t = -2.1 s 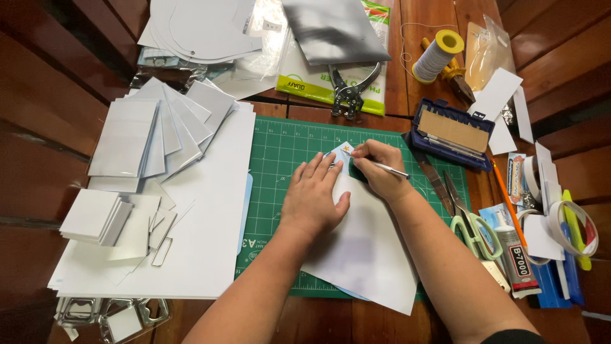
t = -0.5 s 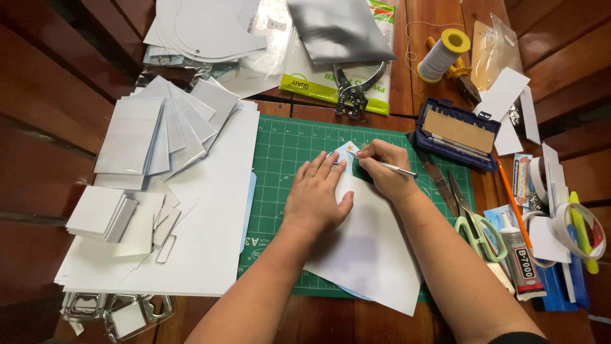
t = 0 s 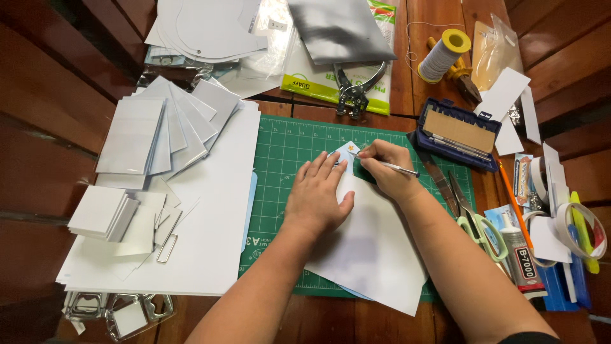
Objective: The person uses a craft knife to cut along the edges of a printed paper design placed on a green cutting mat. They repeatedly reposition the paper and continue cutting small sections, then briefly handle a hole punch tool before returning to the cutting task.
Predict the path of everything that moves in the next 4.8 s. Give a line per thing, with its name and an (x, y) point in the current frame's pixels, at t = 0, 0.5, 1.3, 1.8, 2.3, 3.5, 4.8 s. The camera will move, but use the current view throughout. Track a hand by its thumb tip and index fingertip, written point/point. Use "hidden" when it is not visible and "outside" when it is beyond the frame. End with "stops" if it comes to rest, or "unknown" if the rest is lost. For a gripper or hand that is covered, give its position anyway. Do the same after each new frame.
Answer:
silver craft knife: (390, 166) (389, 167) (408, 156) (452, 192) (488, 297) (480, 291) (430, 265)
blue printed paper cutout with white cover sheet: (368, 245) (368, 244) (369, 243) (369, 241) (373, 240) (358, 178) (379, 183)
left hand: (351, 195)/(344, 162) (351, 195)/(344, 162) (351, 195)/(344, 164) (356, 196)/(343, 162) (351, 200)/(328, 170) (325, 200)/(317, 215) (333, 249)/(333, 249)
right hand: (362, 159)/(362, 160) (363, 160)/(363, 161) (376, 153)/(379, 151) (437, 175)/(434, 176) (461, 276)/(451, 268) (455, 266)/(450, 258) (399, 257)/(400, 250)

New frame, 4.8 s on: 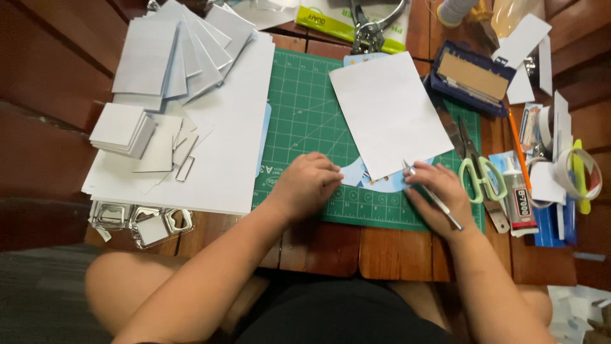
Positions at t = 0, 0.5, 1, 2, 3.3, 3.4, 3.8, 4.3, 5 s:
silver craft knife: (432, 196) (417, 205) (400, 201) (408, 188) (410, 182) (409, 178) (404, 187) (402, 188) (400, 191)
blue printed paper cutout with white cover sheet: (390, 117) (388, 117) (390, 115) (385, 119) (359, 94) stops
left hand: (341, 180)/(340, 181) (341, 181)/(339, 178) (339, 180)/(341, 171) (360, 202)/(360, 203) (358, 194)/(362, 176) stops
right hand: (403, 190)/(405, 183) (397, 184)/(388, 176) (378, 184)/(379, 177) (372, 196)/(392, 171) (381, 170)/(376, 163) (379, 168)/(376, 161) (376, 174)/(379, 169) (373, 175)/(380, 174) (372, 175)/(379, 178)

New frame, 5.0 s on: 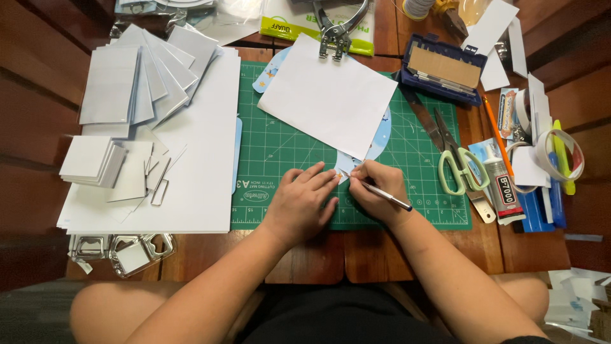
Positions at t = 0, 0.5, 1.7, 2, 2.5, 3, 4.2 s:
silver craft knife: (378, 191) (378, 192) (376, 193) (376, 195) (376, 196) (377, 195) (404, 172)
left hand: (337, 198)/(339, 179) (337, 199)/(339, 179) (336, 200)/(338, 180) (336, 199)/(338, 180) (336, 199)/(339, 179) (336, 199)/(339, 180) (340, 178)/(327, 171)
right hand: (349, 178)/(356, 179) (350, 180)/(357, 183) (350, 181)/(359, 185) (350, 181)/(360, 186) (352, 182)/(361, 187) (352, 181)/(362, 187) (383, 154)/(379, 152)

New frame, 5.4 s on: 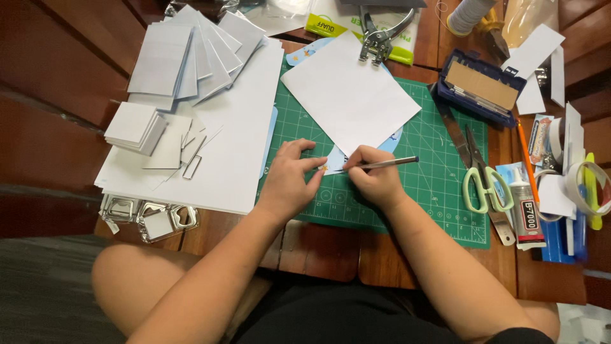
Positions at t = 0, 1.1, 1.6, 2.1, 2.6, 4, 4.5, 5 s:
silver craft knife: (376, 165) (372, 170) (371, 174) (379, 165) (374, 165) (377, 161) (371, 149) (369, 150)
right hand: (352, 168)/(345, 166) (348, 170)/(343, 171) (349, 171)/(344, 171) (352, 167)/(346, 164) (349, 167)/(344, 165) (352, 166)/(346, 163) (346, 153)/(340, 154) (345, 154)/(339, 156)

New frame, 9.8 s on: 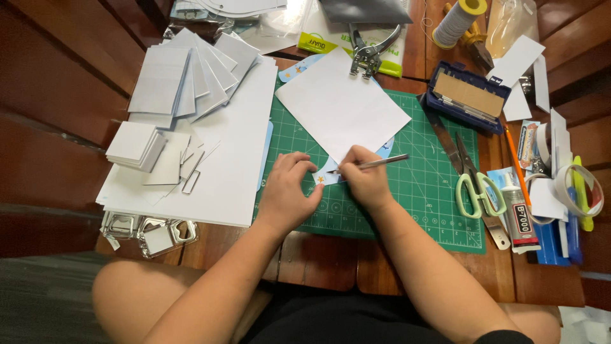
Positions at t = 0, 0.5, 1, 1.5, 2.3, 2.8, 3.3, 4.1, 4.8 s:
silver craft knife: (368, 164) (387, 156) (387, 157) (388, 156) (391, 158) (371, 165) (368, 169) (369, 168) (374, 161)
left hand: (319, 186)/(314, 171) (321, 188)/(315, 169) (318, 185)/(312, 170) (324, 184)/(318, 176) (333, 177)/(325, 163) (318, 178)/(318, 169) (318, 179)/(318, 168) (319, 178)/(321, 166) (314, 177)/(320, 165)
right hand: (340, 166)/(341, 170) (363, 152)/(362, 151) (363, 152)/(362, 150) (365, 150)/(364, 148) (367, 151)/(366, 148) (347, 167)/(343, 164) (346, 169)/(341, 166) (346, 168)/(342, 166) (346, 163)/(345, 162)

